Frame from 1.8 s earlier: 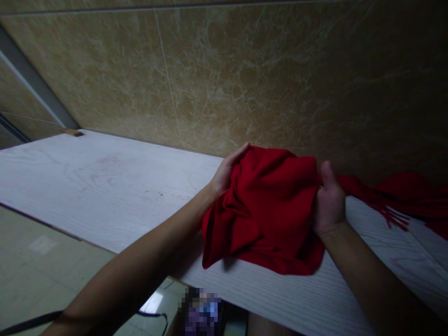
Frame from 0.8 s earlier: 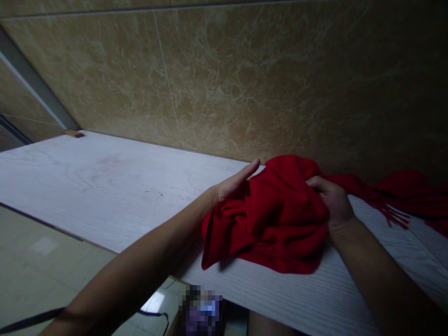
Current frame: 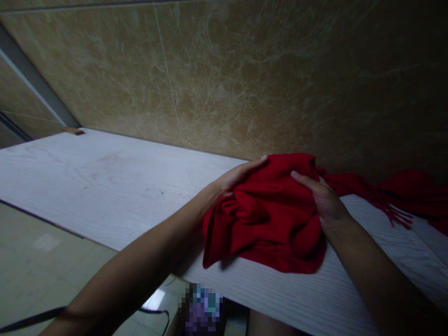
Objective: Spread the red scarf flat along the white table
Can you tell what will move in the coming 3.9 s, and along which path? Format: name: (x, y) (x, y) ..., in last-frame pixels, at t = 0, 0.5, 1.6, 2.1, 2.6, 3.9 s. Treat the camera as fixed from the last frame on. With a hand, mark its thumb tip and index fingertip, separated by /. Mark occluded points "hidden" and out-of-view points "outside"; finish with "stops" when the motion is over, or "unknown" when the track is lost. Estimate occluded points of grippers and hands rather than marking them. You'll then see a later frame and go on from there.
red fringed scarf: (269, 213) (270, 216) (271, 212) (272, 212) (268, 212) (275, 203)
left hand: (271, 159)/(283, 167) (278, 168)/(280, 173) (265, 166)/(273, 164) (271, 163)/(290, 169) (267, 162)/(274, 158) (233, 132)/(249, 137)
right hand: (287, 171)/(289, 163) (298, 161)/(282, 162) (294, 178)/(296, 173) unknown

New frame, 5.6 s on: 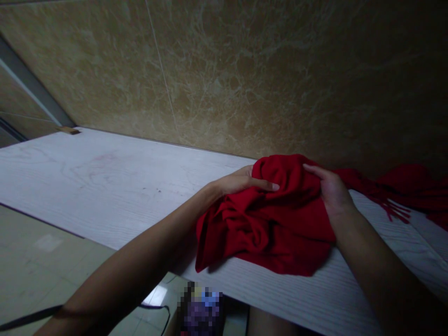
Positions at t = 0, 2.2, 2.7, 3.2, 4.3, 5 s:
red fringed scarf: (270, 217) (274, 208) (275, 220) (272, 217) (273, 221) (271, 226)
left hand: (285, 192)/(284, 181) (242, 138)/(263, 143) (275, 178)/(289, 180) (247, 143)/(257, 144) (261, 174)/(270, 162) (286, 180)/(278, 191)

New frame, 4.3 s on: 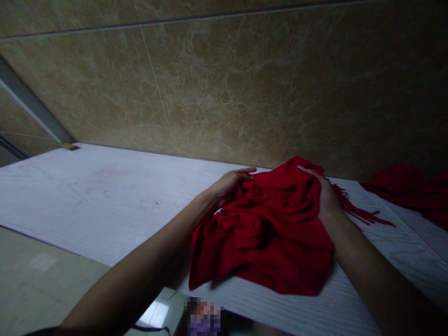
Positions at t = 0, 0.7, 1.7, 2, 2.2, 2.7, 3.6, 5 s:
red fringed scarf: (270, 228) (268, 233) (264, 225) (265, 235) (264, 232) (266, 228) (263, 247) (265, 247)
left hand: (256, 181)/(264, 169) (279, 187)/(273, 197) (255, 165)/(266, 171) (264, 183)/(267, 188) (257, 174)/(261, 176) (260, 182)/(267, 180) (253, 171)/(265, 166) (273, 188)/(276, 166)

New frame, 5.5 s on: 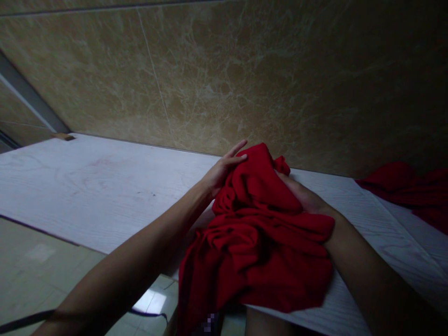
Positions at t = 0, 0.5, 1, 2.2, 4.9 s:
red fringed scarf: (258, 233) (260, 228) (261, 240) (259, 243) (203, 167)
left hand: (248, 158)/(246, 141) (247, 160)/(252, 151) (265, 174)/(275, 181) (270, 164)/(270, 177) unknown
right hand: (267, 171)/(252, 174) (315, 156)/(301, 146) (293, 189)/(274, 171) (282, 164)/(278, 165) (294, 184)/(293, 184)

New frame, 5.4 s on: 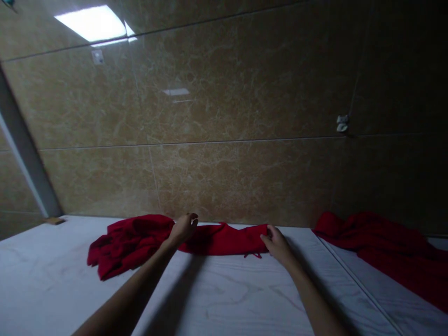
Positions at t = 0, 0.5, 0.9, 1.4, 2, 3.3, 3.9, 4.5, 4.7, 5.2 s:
red fringed scarf: (175, 239) (181, 241) (180, 239) (183, 244) (182, 243) (188, 251) (180, 249) (186, 250) (181, 252) (189, 257)
left hand: (194, 221)/(199, 220) (201, 236)/(200, 234) (206, 241)/(202, 231) (206, 242)/(202, 231) (204, 238)/(197, 226) (208, 230)/(205, 243) (221, 259)/(223, 247) (210, 273)/(217, 246) (205, 284)/(217, 249) (198, 294)/(218, 253)

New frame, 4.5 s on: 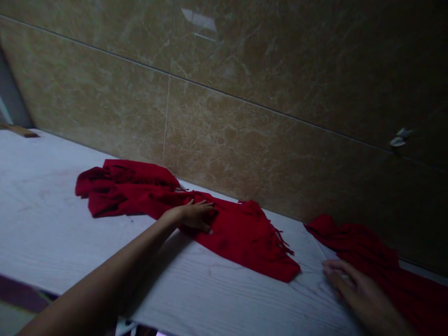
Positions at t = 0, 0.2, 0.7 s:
left hand: (210, 236)/(218, 214) (206, 244)/(217, 216) (199, 252)/(219, 220)
right hand: (317, 269)/(315, 270) (264, 235)/(256, 230) (320, 253)/(313, 252)

